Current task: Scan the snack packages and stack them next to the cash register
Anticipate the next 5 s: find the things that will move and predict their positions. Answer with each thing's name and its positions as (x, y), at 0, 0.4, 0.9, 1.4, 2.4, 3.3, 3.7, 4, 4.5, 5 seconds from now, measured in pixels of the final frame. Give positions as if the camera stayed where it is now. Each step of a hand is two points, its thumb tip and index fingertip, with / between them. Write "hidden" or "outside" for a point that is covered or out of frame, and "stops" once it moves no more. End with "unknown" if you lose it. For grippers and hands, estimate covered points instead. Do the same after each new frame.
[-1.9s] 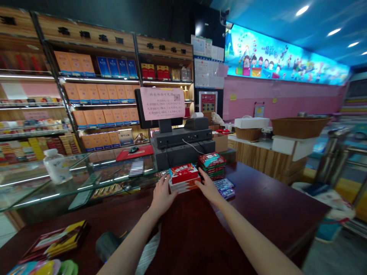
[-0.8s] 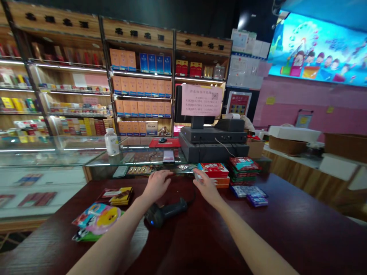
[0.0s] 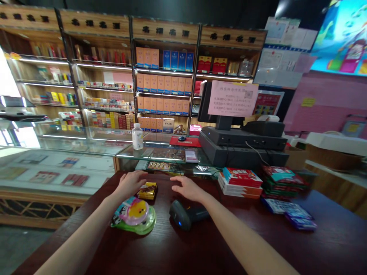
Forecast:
maroon and yellow snack packet: (146, 188) (146, 188) (142, 186) (148, 184) (189, 178) (188, 180) (191, 177) (191, 179) (187, 180) (188, 181)
left hand: (145, 180)/(147, 175) (136, 183)/(136, 178) unknown
right hand: (172, 188)/(169, 180) (161, 192)/(157, 183) (151, 200)/(149, 182) (157, 197)/(156, 177) (199, 190)/(200, 173) (200, 189)/(201, 179) (205, 179)/(200, 186) (204, 179)/(200, 186) (200, 187)/(199, 179) (200, 192)/(200, 173)

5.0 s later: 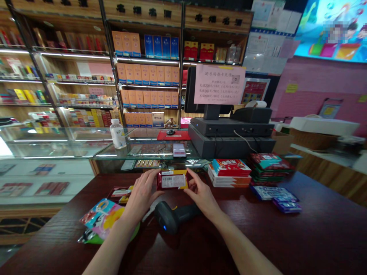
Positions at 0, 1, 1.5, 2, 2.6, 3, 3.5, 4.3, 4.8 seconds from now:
maroon and yellow snack packet: (173, 180) (154, 170) (152, 169) (153, 169) (153, 169) (153, 168) (157, 170) (169, 177) (170, 176)
black handheld barcode scanner: (175, 216) (175, 216) (175, 204) (176, 194) (176, 193) (171, 209) (171, 214) stops
left hand: (161, 189)/(161, 170) (145, 180)/(144, 163) (144, 180)/(140, 163) (144, 180)/(141, 163) (145, 180)/(141, 163) (144, 179)/(140, 163) (148, 179)/(146, 163) (154, 184)/(158, 166) (157, 183)/(156, 165)
right hand: (187, 189)/(186, 169) (185, 228)/(173, 194) (183, 214)/(172, 194) (180, 206)/(175, 189) (180, 206)/(176, 190) (178, 225)/(170, 202) (177, 208)/(173, 192) (182, 188)/(181, 172) (182, 189)/(182, 172)

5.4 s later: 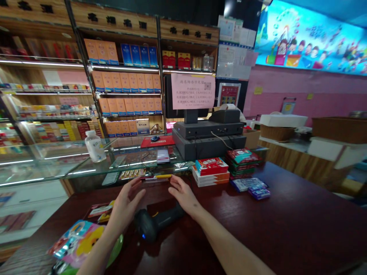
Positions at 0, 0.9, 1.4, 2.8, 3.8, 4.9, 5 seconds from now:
maroon and yellow snack packet: (157, 178) (172, 172) (197, 174) (217, 170) (211, 163) stops
left hand: (144, 190)/(140, 178) (157, 186)/(157, 178) (186, 188)/(185, 178) (210, 184)/(208, 172) (206, 175)/(203, 165) (196, 179)/(192, 166) (191, 180)/(188, 166)
right hand: (168, 189)/(169, 175) (184, 181)/(185, 171) (210, 184)/(209, 175) (230, 172)/(230, 165) (221, 167)/(221, 160) (212, 173)/(210, 163) (207, 174)/(205, 164)

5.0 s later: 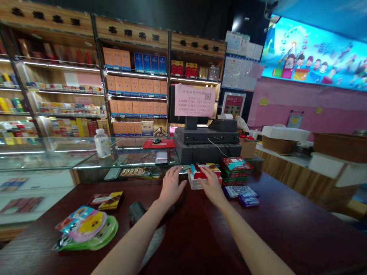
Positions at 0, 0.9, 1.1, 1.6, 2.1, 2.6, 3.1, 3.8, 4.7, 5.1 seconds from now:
maroon and yellow snack packet: (106, 199) (106, 199) (106, 199) (106, 199) (108, 198) (115, 196) (135, 187) (159, 180) (155, 181) (154, 179)
left hand: (184, 180)/(183, 168) (136, 186)/(137, 177) (127, 188)/(127, 180) (107, 193)/(105, 187) (94, 196)/(98, 193) (100, 191)/(105, 190) (119, 184)/(122, 181) (145, 188)/(147, 172) (141, 188)/(144, 171) (140, 180)/(141, 174)
right hand: (200, 177)/(199, 168) (158, 184)/(156, 176) (149, 185)/(147, 178) (128, 195)/(127, 189) (118, 203)/(118, 192) (121, 206)/(120, 200) unknown

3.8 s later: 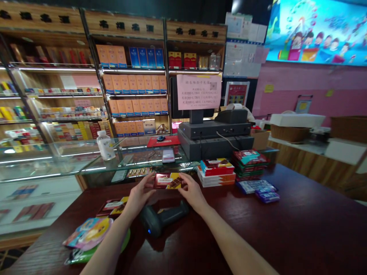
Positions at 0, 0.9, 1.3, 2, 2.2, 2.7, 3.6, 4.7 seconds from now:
maroon and yellow snack packet: (168, 181) (165, 182) (163, 180) (164, 181) (165, 179) (163, 183) (158, 181) (147, 177)
left hand: (155, 190)/(155, 173) (150, 191)/(151, 173) (149, 183)/(149, 176) (151, 183)/(149, 177) (153, 189)/(148, 169) (151, 194)/(151, 173) (147, 192)/(148, 174) (139, 188)/(136, 172)
right hand: (181, 189)/(176, 173) (182, 189)/(176, 173) (177, 183)/(175, 177) (176, 185)/(175, 185) (178, 182)/(176, 183) (175, 184)/(172, 183) (176, 189)/(175, 175) (170, 222)/(162, 202)

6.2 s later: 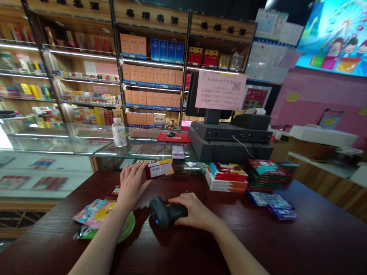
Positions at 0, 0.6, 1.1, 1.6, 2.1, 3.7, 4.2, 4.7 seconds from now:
maroon and yellow snack packet: (159, 169) (163, 170) (171, 175) (170, 176) (175, 173) (217, 169) (231, 166) (232, 166)
left hand: (149, 178)/(148, 162) (152, 178)/(152, 163) (158, 182)/(161, 167) (156, 181)/(161, 164) (164, 181)/(161, 167) (203, 175)/(201, 168) (218, 170)/(217, 164) (221, 169)/(218, 163)
right hand: (175, 227)/(168, 203) (180, 197)/(176, 186) (185, 187)/(185, 171) (183, 189)/(183, 173) (188, 185)/(189, 172) (232, 177)/(240, 162) (246, 173)/(249, 159) (246, 171)/(246, 158)

